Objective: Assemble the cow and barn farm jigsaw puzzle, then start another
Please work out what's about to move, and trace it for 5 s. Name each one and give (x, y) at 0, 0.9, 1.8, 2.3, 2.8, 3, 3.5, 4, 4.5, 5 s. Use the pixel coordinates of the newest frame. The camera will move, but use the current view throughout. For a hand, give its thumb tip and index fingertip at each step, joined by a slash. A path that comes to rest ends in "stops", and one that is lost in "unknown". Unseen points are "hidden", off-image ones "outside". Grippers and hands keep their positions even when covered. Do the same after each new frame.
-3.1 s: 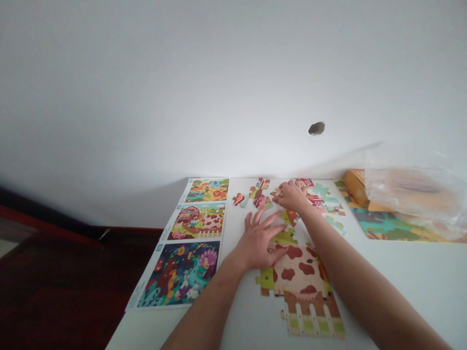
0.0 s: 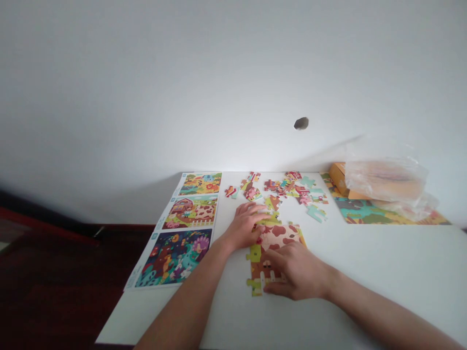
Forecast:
mint green puzzle piece: (316, 212) (316, 212) (316, 212) (313, 213) (303, 215) (300, 210) stops
left hand: (262, 227)/(271, 218) (262, 226)/(272, 219) (258, 229)/(276, 225) stops
right hand: (269, 288)/(270, 270) (286, 270)/(268, 270) (300, 246)/(292, 254) (315, 221)/(313, 210) (305, 221)/(305, 212) (305, 217)/(305, 214) (311, 206)/(311, 209) (308, 212)/(307, 215) (293, 215)/(289, 206) (303, 207)/(301, 201)

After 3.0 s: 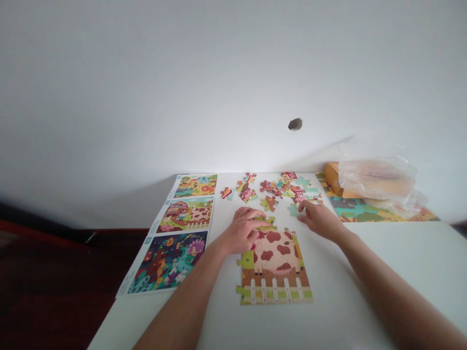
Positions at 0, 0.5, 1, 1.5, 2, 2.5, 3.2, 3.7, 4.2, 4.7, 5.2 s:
left hand: (254, 231)/(272, 228) (255, 232)/(271, 227) (255, 232)/(271, 227) (254, 232)/(271, 227) (254, 232)/(271, 227) (254, 233)/(272, 227) (255, 230)/(269, 223) (245, 212)/(238, 200) (245, 215)/(248, 204) stops
right hand: (301, 217)/(300, 214) (306, 205)/(306, 209) (303, 212)/(303, 215) (289, 215)/(285, 206) (298, 207)/(296, 201) (294, 204)/(293, 197) (294, 204)/(286, 197) (286, 209)/(281, 204) (278, 195)/(277, 186) (292, 182)/(289, 185) (288, 192)/(279, 185)

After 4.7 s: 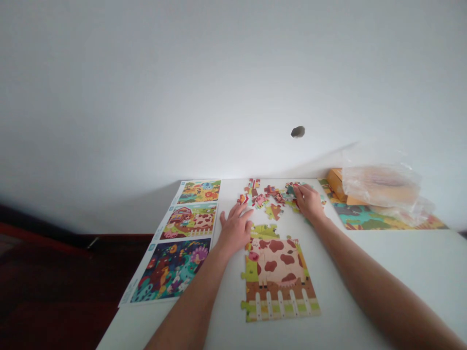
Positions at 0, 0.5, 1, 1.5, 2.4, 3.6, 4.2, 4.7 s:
red barn window puzzle piece: hidden hidden (291, 186) (291, 186) (285, 189) hidden (279, 195) (278, 196)
farmer puzzle piece: (290, 191) (290, 189) hidden hidden (272, 198) (264, 202) stops
left hand: (248, 222)/(254, 212) (247, 222)/(253, 212) (244, 226)/(258, 213) (241, 235)/(265, 223) (241, 233)/(266, 223) (241, 234)/(265, 222) (247, 230)/(267, 224) (261, 239)/(273, 230)
right hand: (295, 189)/(292, 191) (291, 198)/(282, 191) (276, 205)/(273, 196) (282, 201)/(278, 196) (279, 203)/(278, 191) (277, 205)/(271, 194) (283, 200)/(283, 195) (282, 201)/(279, 191)

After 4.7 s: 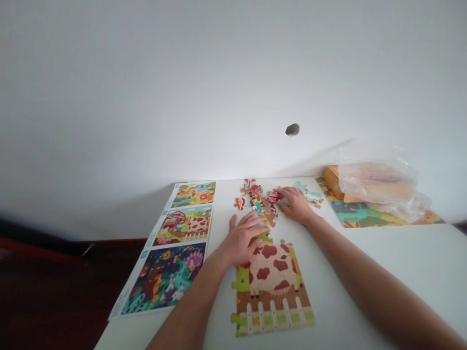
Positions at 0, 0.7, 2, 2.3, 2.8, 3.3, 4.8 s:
right hand: (278, 201)/(275, 191) (283, 200)/(281, 184) (282, 197)/(284, 187) (284, 197)/(287, 185) (289, 194)/(283, 191) (304, 205)/(298, 201) (307, 215)/(294, 208)

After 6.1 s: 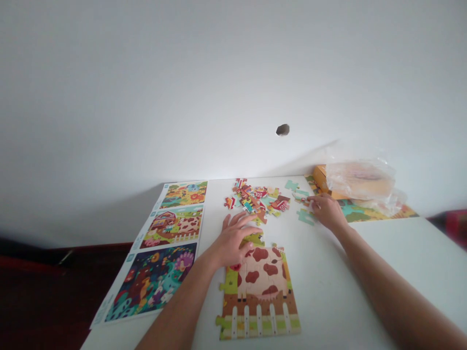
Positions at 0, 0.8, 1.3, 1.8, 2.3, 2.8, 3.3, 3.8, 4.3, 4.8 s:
white fence puzzle piece: (235, 319) (235, 319) (235, 319) (235, 319) (235, 319) (232, 325) stops
pale blue puzzle piece with red tab: (303, 198) (274, 231) (271, 237) (269, 236) (271, 233) (271, 232) (272, 226) stops
right hand: (313, 202)/(308, 198) (281, 238)/(277, 226) (282, 243)/(272, 239) (277, 243)/(268, 237) (280, 236)/(272, 227) (280, 237)/(272, 229) (282, 229)/(275, 224) (280, 234)/(278, 233) (280, 234)/(274, 227) (281, 235)/(272, 223)

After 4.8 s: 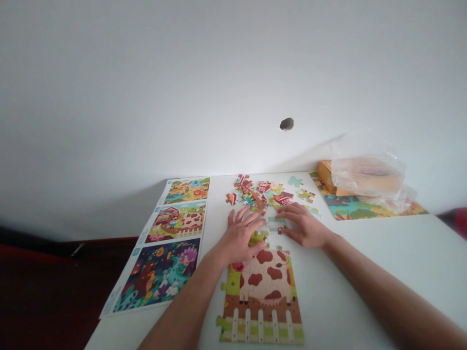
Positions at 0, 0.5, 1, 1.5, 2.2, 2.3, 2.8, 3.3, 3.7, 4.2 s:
right hand: (284, 231)/(275, 220) (286, 232)/(277, 222) (286, 232)/(278, 223) (295, 230)/(279, 220) (312, 204)/(302, 199) (324, 199)/(315, 193) (302, 209)/(299, 203) (289, 216)/(281, 206) (289, 216)/(281, 206) (289, 211)/(283, 205)

